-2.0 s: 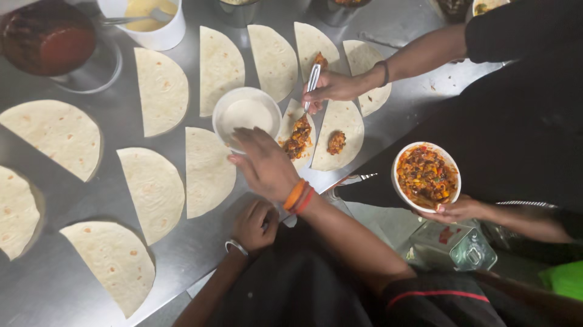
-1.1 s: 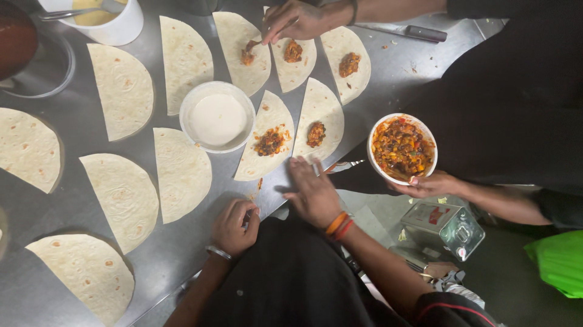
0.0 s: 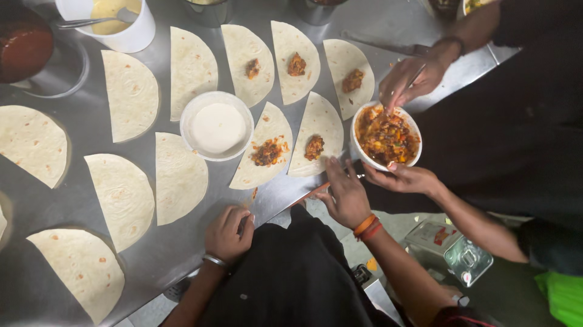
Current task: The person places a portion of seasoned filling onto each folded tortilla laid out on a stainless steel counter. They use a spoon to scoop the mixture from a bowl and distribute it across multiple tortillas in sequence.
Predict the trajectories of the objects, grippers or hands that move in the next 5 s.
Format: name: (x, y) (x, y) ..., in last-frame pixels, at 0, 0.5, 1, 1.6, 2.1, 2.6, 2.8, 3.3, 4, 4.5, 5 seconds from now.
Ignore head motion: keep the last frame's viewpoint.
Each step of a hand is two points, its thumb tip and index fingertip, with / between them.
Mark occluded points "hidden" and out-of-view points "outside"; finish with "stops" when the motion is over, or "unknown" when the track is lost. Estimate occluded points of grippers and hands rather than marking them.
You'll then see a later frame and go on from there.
white bowl of seasoned filling: (386, 136) (381, 137) (377, 138) (392, 172) (400, 171) (403, 166) (404, 157) (396, 126) (393, 122) (394, 127) (406, 157)
metal spoon: (404, 91) (376, 77) (326, 36) (258, 47) (263, 31) (265, 31) (293, 24) (407, 77) (380, 78) (352, 27) (313, 40)
right hand: (317, 192)/(328, 159) (304, 192)/(311, 159) (200, 176)/(200, 139) (294, 147)/(294, 125) (295, 152)/(298, 127) (290, 194)/(293, 161) (283, 201)/(287, 165) (284, 198)/(289, 158) (245, 181)/(244, 144) (217, 168)/(212, 136) (298, 125)/(306, 101)

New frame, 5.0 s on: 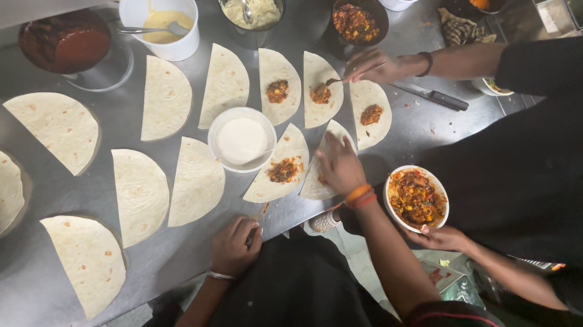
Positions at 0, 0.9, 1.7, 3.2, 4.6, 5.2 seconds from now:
white bowl of seasoned filling: (416, 199) (423, 179) (420, 177) (407, 180) (405, 173) (390, 150)
metal spoon: (344, 78) (470, 142) (461, 161) (247, 38) (314, 27) (434, 125)
left hand: (259, 228)/(256, 225) (259, 227)/(255, 223) (260, 228)/(256, 225) (257, 227)/(254, 225) (258, 229)/(255, 226) (292, 205)/(291, 203)
right hand: (317, 151)/(327, 131) (331, 168)/(345, 148) (223, 174)/(228, 139) (327, 156)/(342, 133) (326, 172)/(342, 144) (335, 200)/(346, 169)

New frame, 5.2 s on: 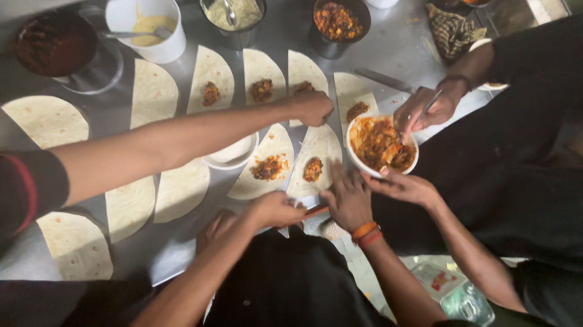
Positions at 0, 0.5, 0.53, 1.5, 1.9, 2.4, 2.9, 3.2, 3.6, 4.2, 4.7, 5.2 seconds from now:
white bowl of seasoned filling: (383, 145) (363, 153) (362, 153) (376, 149) (366, 153) (353, 166) (367, 173) (367, 171) (363, 170) (352, 162) (344, 169) (347, 169)
metal spoon: (419, 116) (383, 121) (382, 120) (377, 120) (340, 86) (194, 59) (213, 72) (221, 63) (305, 31) (403, 143) (381, 140) (361, 132)
left hand: (285, 201)/(284, 199) (298, 201)/(298, 191) (298, 200)/(298, 191) (276, 215)/(279, 205) (197, 236)/(201, 231) (209, 231)/(206, 232) (223, 226)/(219, 227) stops
right hand: (321, 194)/(333, 163) (322, 204)/(327, 173) (324, 205)/(329, 174) (357, 219)/(353, 207) (236, 179)/(230, 157) (197, 169)/(193, 150) (243, 219)/(225, 201) (257, 222)/(249, 198) (262, 222)/(257, 196) (261, 231)/(260, 195) (241, 238)/(233, 202) (237, 225)/(227, 194)

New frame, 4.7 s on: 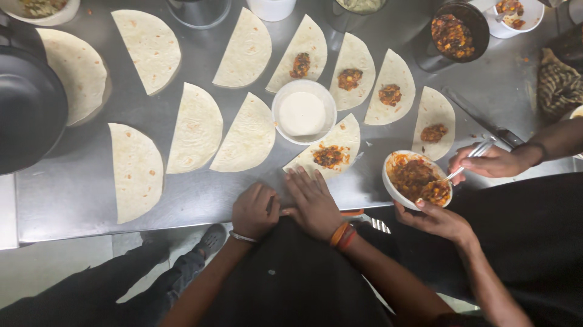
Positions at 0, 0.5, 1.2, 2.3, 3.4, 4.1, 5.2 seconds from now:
white bowl of seasoned filling: (417, 181) (422, 181) (432, 196) (423, 207) (431, 209) (441, 192) (437, 173)
metal spoon: (464, 165) (448, 151) (317, 21) (266, 33) (277, 29) (468, 151) (458, 130)
right hand: (285, 212)/(289, 176) (286, 198)/(288, 166) (281, 131)/(296, 106) (356, 172)/(356, 148) (353, 180)/(361, 154) (336, 186)/(345, 163) (326, 137)/(350, 111)

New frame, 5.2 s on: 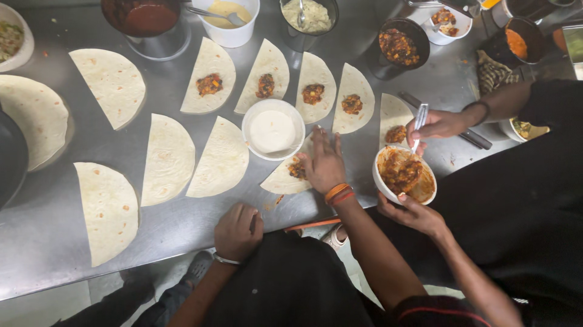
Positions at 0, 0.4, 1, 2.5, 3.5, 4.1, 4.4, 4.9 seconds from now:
white bowl of seasoned filling: (404, 175) (410, 179) (413, 185) (409, 200) (417, 161) (416, 161) (413, 160) (400, 156)
metal spoon: (416, 134) (417, 141) (370, 117) (240, 150) (443, 158) (444, 142) (451, 135) (448, 161)
right hand: (301, 155)/(319, 129) (303, 181)/(320, 151) (304, 168)/(325, 143) (308, 163)/(300, 142) (262, 159)/(262, 140) (269, 201)/(269, 179) (286, 172)/(290, 159) (281, 178)/(282, 159)

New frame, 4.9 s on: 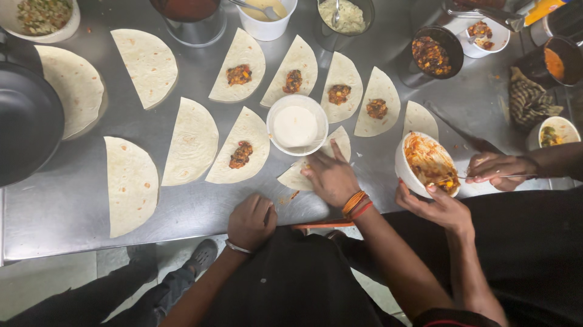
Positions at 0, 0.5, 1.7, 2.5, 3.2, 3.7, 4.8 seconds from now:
white bowl of seasoned filling: (428, 165) (414, 166) (412, 198) (405, 210) (414, 226) (410, 238) (487, 243)
metal spoon: (478, 178) (451, 159) (415, 117) (187, 124) (185, 126) (215, 96) (571, 149)
right hand: (302, 171)/(306, 153) (280, 196)/(287, 171) (289, 143)/(289, 129) (287, 136)/(288, 122) (279, 146)/(285, 137) (403, 162)/(398, 152) (399, 182)/(410, 160)

